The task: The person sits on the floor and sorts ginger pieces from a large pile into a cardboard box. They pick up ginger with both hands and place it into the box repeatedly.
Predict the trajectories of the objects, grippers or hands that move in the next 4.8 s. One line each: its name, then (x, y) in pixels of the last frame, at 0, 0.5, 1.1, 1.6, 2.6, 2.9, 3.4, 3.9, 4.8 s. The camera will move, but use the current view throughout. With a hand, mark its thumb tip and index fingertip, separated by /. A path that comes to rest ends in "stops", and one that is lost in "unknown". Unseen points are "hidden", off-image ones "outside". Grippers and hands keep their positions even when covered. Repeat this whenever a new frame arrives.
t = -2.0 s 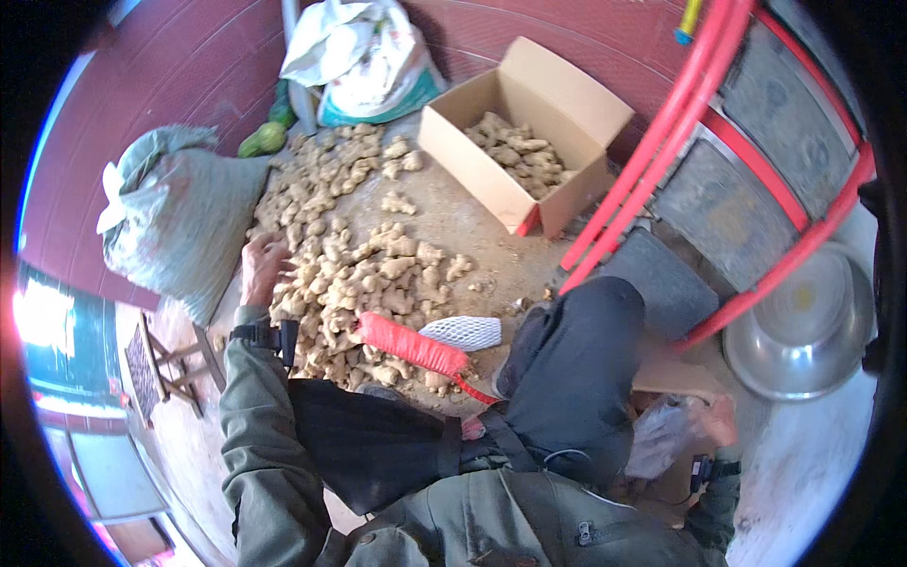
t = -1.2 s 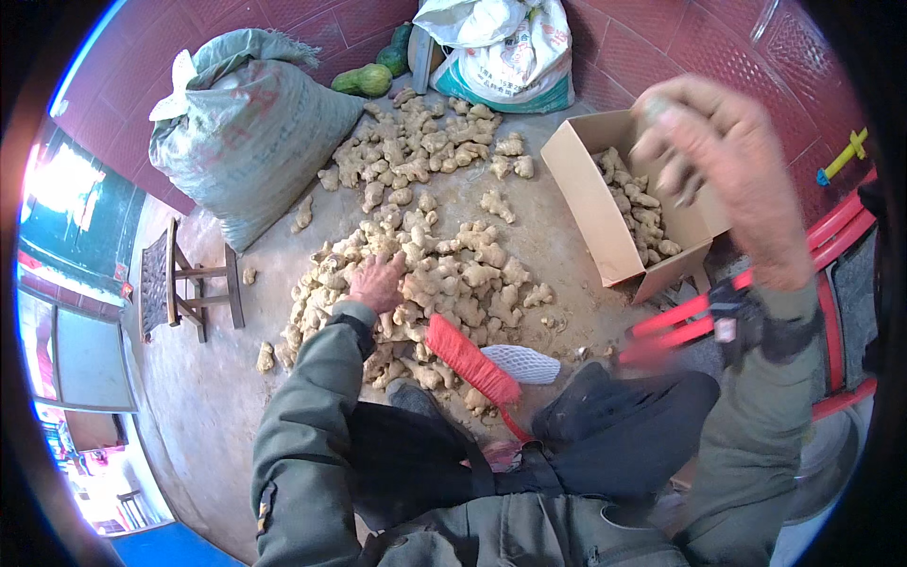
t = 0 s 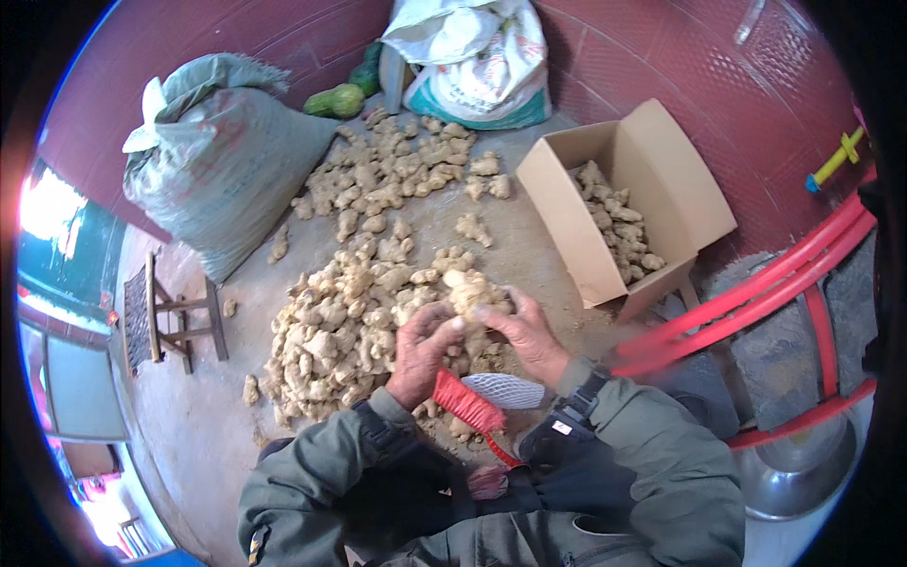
large branched ginger root: (475, 301) (489, 297) (648, 255) hidden hidden hidden hidden hidden hidden
knobby ginger clump: hidden hidden hidden (418, 297) (514, 307) (610, 252) (647, 250) stops
thick ginger piece: hidden hidden hidden hidden hidden hidden (455, 266) (454, 263) (630, 219)
left hand: (458, 321)/(457, 307) (478, 341)/(484, 325) (396, 332)/(398, 308) (426, 329)/(432, 290) (533, 303)/(514, 281) (611, 241)/(596, 225) (427, 297)/(425, 276) (466, 303)/(478, 275) (522, 231)/(517, 208)
right hand: (477, 309)/(477, 291) (490, 315)/(487, 280) (642, 242)/(656, 238) (632, 236)/(635, 230) (527, 310)/(541, 278) (626, 250)/(637, 232) (599, 284)/(609, 271) (599, 282)/(611, 279) (597, 280)/(605, 282)

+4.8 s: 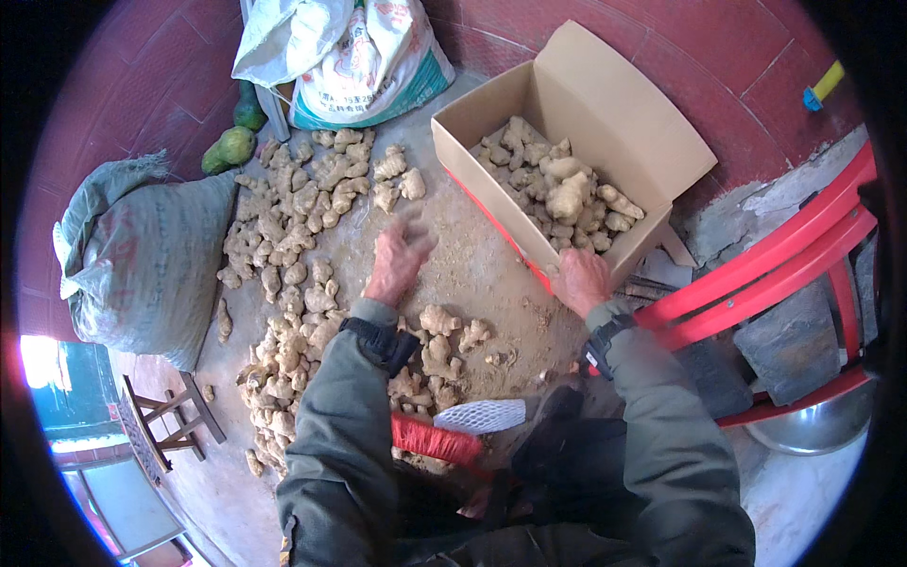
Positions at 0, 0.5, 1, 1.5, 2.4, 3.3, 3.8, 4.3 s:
tan ginger piece: (439, 322) (445, 317) (597, 229) stops
tan ginger piece: hidden (472, 339) (475, 326) (595, 172) (595, 172) hidden hidden hidden
lobed ginger piece: hidden (382, 289) (382, 289) (384, 288) (387, 285) (566, 155) (566, 155) hidden
lobed ginger piece: hidden hidden hidden hidden hidden (327, 301) (339, 294) (560, 158)
left hand: (439, 245)/(429, 215) (466, 327)/(459, 315) (499, 329)/(488, 317) (404, 274)/(390, 244) (391, 296)/(390, 271) (344, 321)/(339, 303) (363, 300)/(356, 289) (354, 238)/(347, 218)

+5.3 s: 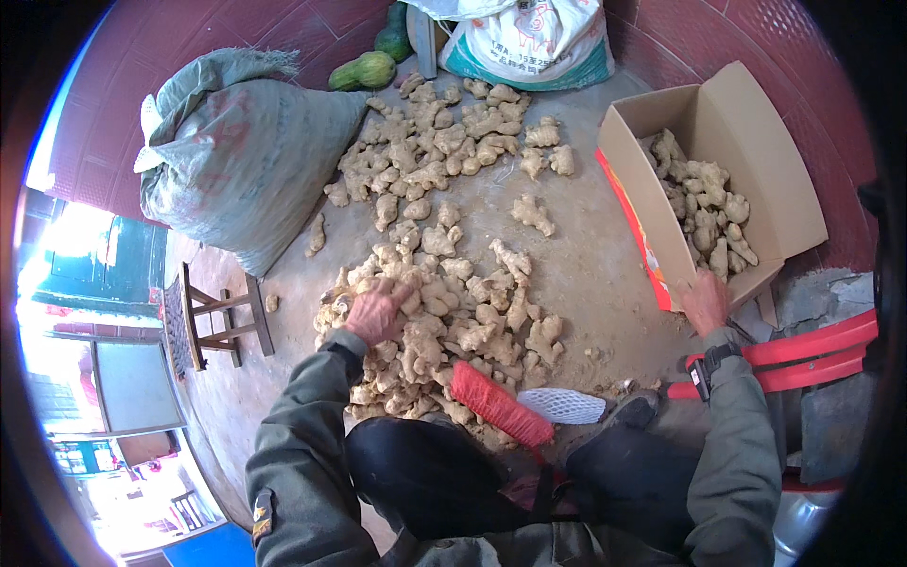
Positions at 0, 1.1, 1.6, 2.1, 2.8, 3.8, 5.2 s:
knobby ginger piece: (395, 293) (674, 191) (700, 176) (700, 176) (700, 176) (700, 176) hidden
large ginger clump: hidden hidden hidden hidden (359, 357) (355, 355) (477, 358)
left hand: (403, 318)/(414, 279) (645, 206)/(641, 157) (334, 323)/(306, 288) (357, 327)/(339, 280) (361, 346)/(335, 305) (367, 369)/(347, 322) (458, 349)/(464, 318)
right hand: (681, 283)/(692, 283) (673, 287)/(685, 288) (684, 281)/(694, 275) (688, 279)/(697, 271) (690, 280)/(700, 271) (686, 279)/(697, 275) (508, 342)/(503, 324)

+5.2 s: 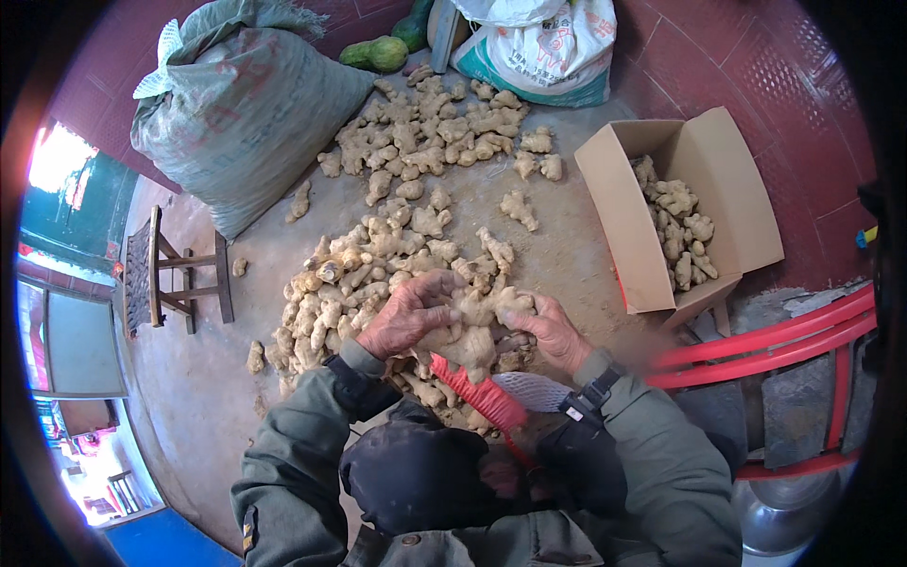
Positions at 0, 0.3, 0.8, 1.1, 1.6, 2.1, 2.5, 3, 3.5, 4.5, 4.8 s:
large ginger clump: (476, 323) (510, 317) (625, 245) (669, 206) (669, 206) (669, 206) hidden hidden hidden hidden hidden
branched ginger root: hidden hidden hidden hidden hidden (409, 283) (404, 285) (476, 304) (674, 213) hidden hidden
pale knobby ginger clump: hidden hidden hidden hidden hidden hidden hidden hidden hidden (473, 303) (496, 304)
left hand: (456, 314)/(464, 285) (489, 308)/(487, 287) (426, 296)/(428, 293) (335, 342)/(330, 335) (415, 336)/(431, 299) (427, 317)/(422, 299) (418, 320)/(414, 300) (473, 373)/(493, 348) (366, 346)/(357, 318) (409, 349)/(417, 323) (417, 348)/(426, 321)
right hand: (506, 310)/(495, 298) (527, 298)/(516, 293) (649, 234)/(643, 231) (709, 223)/(705, 224) (730, 194)/(724, 192) (825, 85)/(806, 82) (493, 280)/(492, 285) (491, 303)/(469, 311) (701, 208)/(678, 209) (470, 319)/(468, 296) (494, 305)/(495, 303)

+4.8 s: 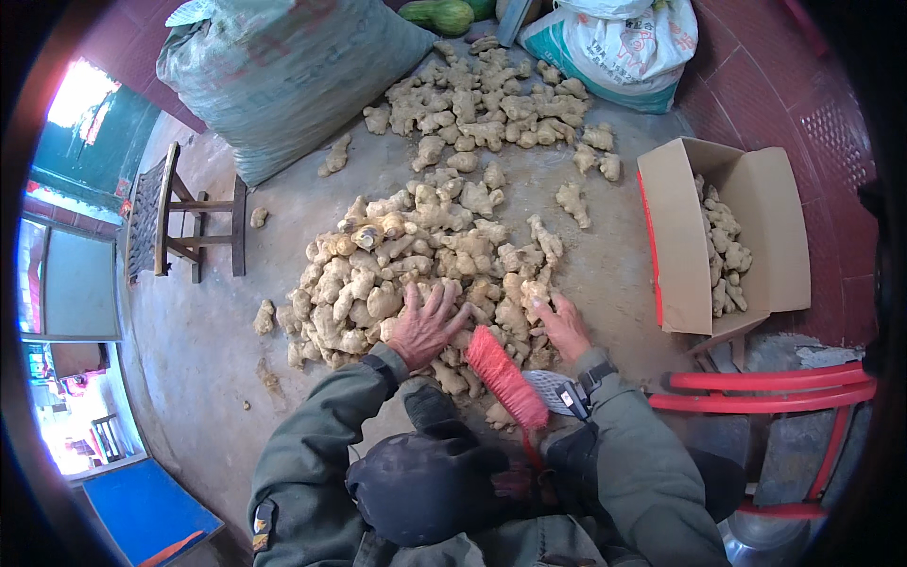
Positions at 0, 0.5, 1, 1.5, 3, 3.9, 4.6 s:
pale knobby ginger clump: (537, 298) (563, 322) (520, 365) (506, 325) (735, 236) hidden hidden
left hand: (448, 332)/(463, 305) (447, 333)/(458, 310) (445, 327)/(454, 302) (457, 328)/(461, 292) (600, 278)/(625, 241) (421, 368)/(426, 345) (489, 322)/(508, 274)
right hand: (536, 299)/(534, 296) (572, 318)/(561, 317) (522, 365)/(510, 367) (508, 325)/(497, 328) (741, 270)/(724, 262) (698, 290)/(704, 281) (551, 315)/(571, 295)

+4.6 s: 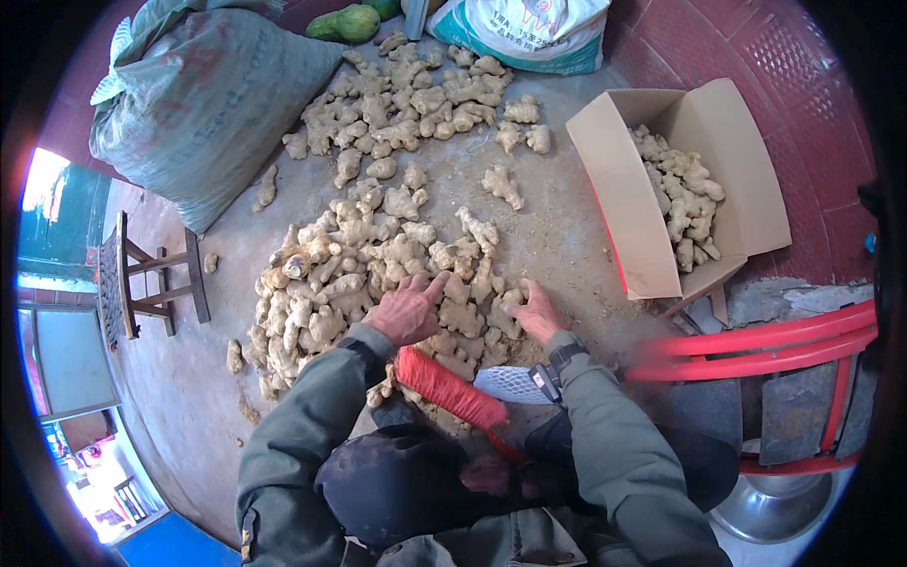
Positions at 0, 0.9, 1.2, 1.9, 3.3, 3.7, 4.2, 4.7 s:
handful of ginger roots: (468, 315) (458, 320) (465, 325) (677, 198) (686, 178) stops
left hand: (434, 325)/(443, 274) (439, 334)/(440, 297) (446, 337)/(453, 302) (624, 246)/(666, 196) (428, 350)/(425, 328) (450, 370)/(452, 316) (467, 363)/(465, 320) (462, 371)/(471, 318)
right hand: (503, 305)/(522, 280) (466, 329)/(485, 311) (464, 329)/(471, 305) (708, 232)/(684, 204) (488, 356)/(506, 335) (490, 362)/(499, 353) (483, 371)/(484, 360) (469, 373)/(489, 340)

